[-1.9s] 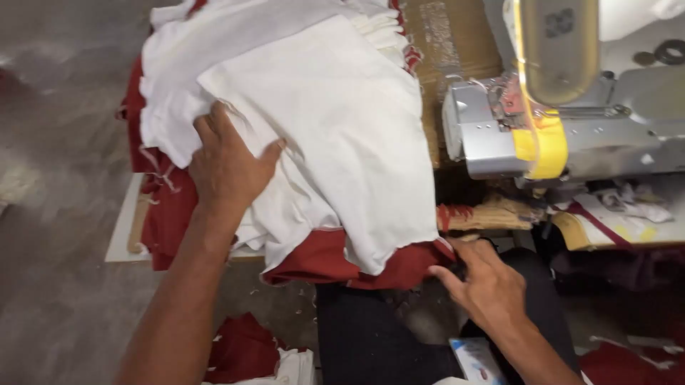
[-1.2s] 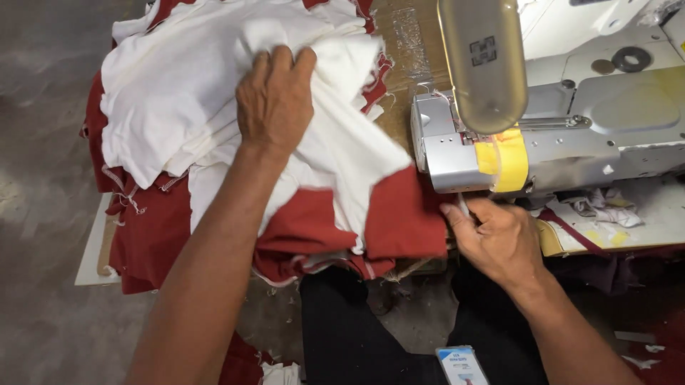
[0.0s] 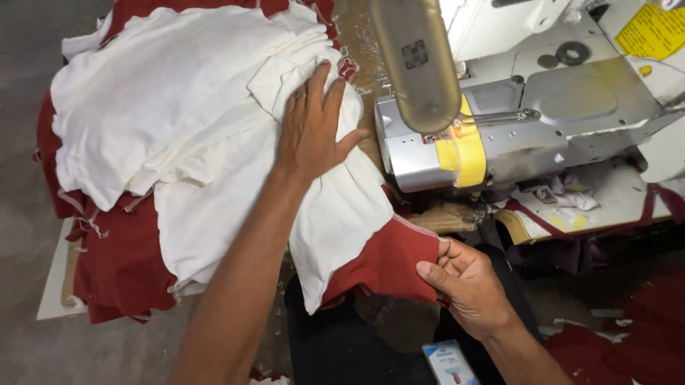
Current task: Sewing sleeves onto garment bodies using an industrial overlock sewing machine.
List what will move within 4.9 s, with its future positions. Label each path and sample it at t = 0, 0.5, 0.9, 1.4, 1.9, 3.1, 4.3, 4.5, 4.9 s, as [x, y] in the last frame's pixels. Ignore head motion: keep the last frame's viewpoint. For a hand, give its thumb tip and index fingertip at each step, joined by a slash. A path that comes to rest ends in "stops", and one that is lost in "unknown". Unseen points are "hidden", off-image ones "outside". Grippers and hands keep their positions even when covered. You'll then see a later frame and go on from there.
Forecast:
white T-shirt with red sleeves: [342, 198] [336, 192] [336, 193] [333, 196] [335, 196] [329, 190] [333, 180] [318, 108] [331, 143]
left hand: [368, 131]/[339, 81] [406, 303]/[391, 269] [410, 322]/[396, 299] [382, 300]/[383, 298] [348, 267]/[353, 278] [374, 272]/[365, 270] [393, 86]/[387, 95] [391, 81]/[391, 88] [345, 211]/[299, 177]
right hand: [421, 267]/[420, 258] [396, 296]/[394, 276] [413, 300]/[430, 290] [430, 282]/[420, 271] [449, 270]/[448, 270] [387, 276]/[392, 256] [452, 167]/[455, 189] [451, 159]/[456, 194] [467, 171]/[475, 182]

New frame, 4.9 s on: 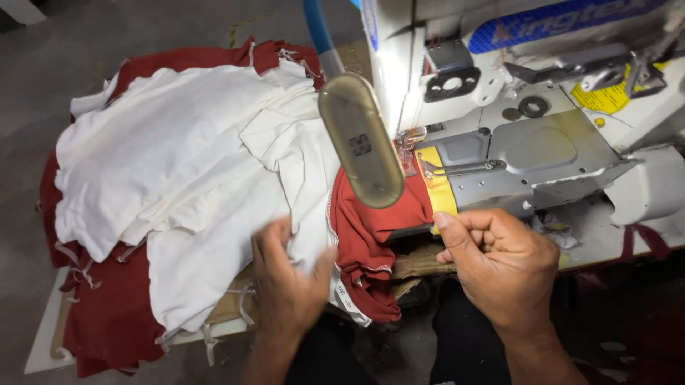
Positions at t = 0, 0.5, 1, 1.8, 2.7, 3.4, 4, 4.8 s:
white T-shirt with red sleeves: [312, 192] [243, 209] [257, 193] [254, 201] [263, 193] [258, 194] [270, 207] [263, 202]
left hand: [331, 253]/[287, 221] [80, 184]/[78, 192] [393, 234]/[398, 235] [390, 242]/[391, 229] [385, 243]/[387, 275] [376, 226]/[371, 260] [410, 253]/[401, 283] [382, 240]/[398, 201]
right hand: [441, 216]/[449, 227] [415, 252]/[416, 255] [421, 265]/[421, 228] [415, 261]/[419, 271] [417, 254]/[434, 272] [413, 260]/[414, 264] [427, 260]/[417, 262] [432, 217]/[425, 206]

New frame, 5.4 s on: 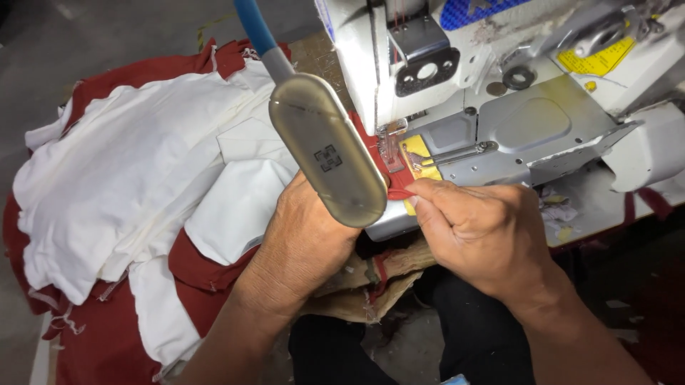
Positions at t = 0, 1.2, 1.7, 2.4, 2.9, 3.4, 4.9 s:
white T-shirt with red sleeves: [238, 209] [54, 209] [145, 284] [133, 272] [221, 206] [194, 223] [222, 245]
left hand: [364, 195]/[381, 177] outside [97, 229]/[26, 188] unknown
right hand: [425, 196]/[412, 185] [398, 329]/[389, 308] [224, 295]/[249, 270] [301, 291]/[329, 303] [403, 297]/[414, 286] [385, 259]/[389, 240] [407, 321]/[417, 311]

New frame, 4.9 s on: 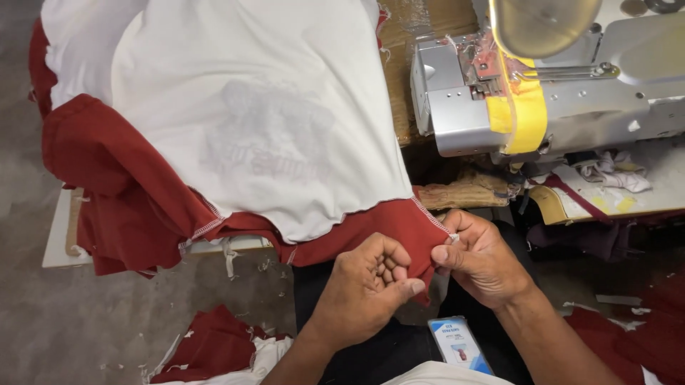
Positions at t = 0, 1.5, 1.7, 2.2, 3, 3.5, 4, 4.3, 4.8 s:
white T-shirt with red sleeves: [262, 134] [265, 139] [265, 138] [264, 135] [269, 101] [265, 60] [266, 60] [260, 71] [229, 103]
left hand: [422, 282]/[407, 267] [351, 230]/[361, 238] [377, 258]/[370, 237] [374, 242]/[369, 231] [393, 143]/[405, 143] outside/[409, 21] outside/[462, 7] [371, 44]/[369, 17] [43, 124]/[13, 126]
right hand: [436, 252]/[446, 246] [457, 235]/[448, 248] [454, 234]/[438, 235] [432, 239]/[429, 232] [439, 220]/[434, 210] [496, 141]/[490, 165] [497, 121]/[508, 182] [499, 130]/[516, 186] [454, 152]/[451, 146]

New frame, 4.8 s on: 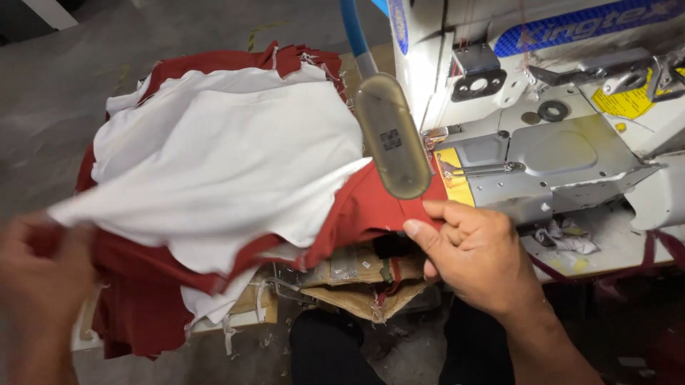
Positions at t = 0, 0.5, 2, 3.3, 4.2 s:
white T-shirt with red sleeves: [236, 198] [238, 191] [265, 190] [277, 198] [261, 180]
left hand: [86, 221]/[63, 224] [434, 261]/[426, 234] [413, 237]/[405, 265] [443, 242]/[430, 262] [399, 220]/[411, 197]
right hand: [415, 228]/[414, 222] [430, 263]/[442, 268] [429, 250]/[446, 268] [440, 253]/[441, 267] [445, 220]/[440, 207]

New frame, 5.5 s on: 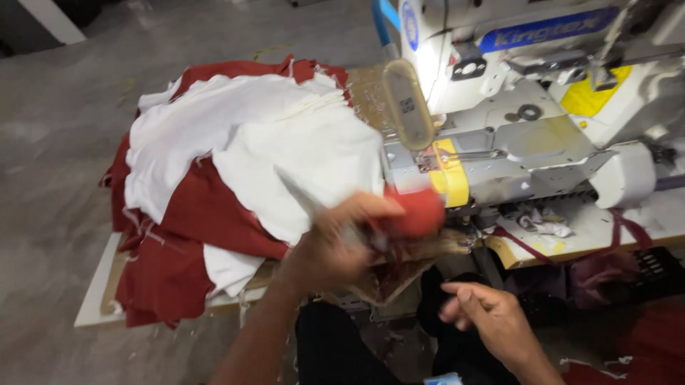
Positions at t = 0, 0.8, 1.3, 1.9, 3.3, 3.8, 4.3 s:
white T-shirt with red sleeves: [289, 187] [331, 231] [347, 344] outside hidden hidden hidden
left hand: [364, 231]/[385, 205] [259, 221]/[243, 235] outside outside [229, 99]/[202, 83] [223, 89]/[208, 76] [220, 76]/[210, 65]
right hand: [460, 291]/[442, 293] [425, 286]/[421, 283] unknown

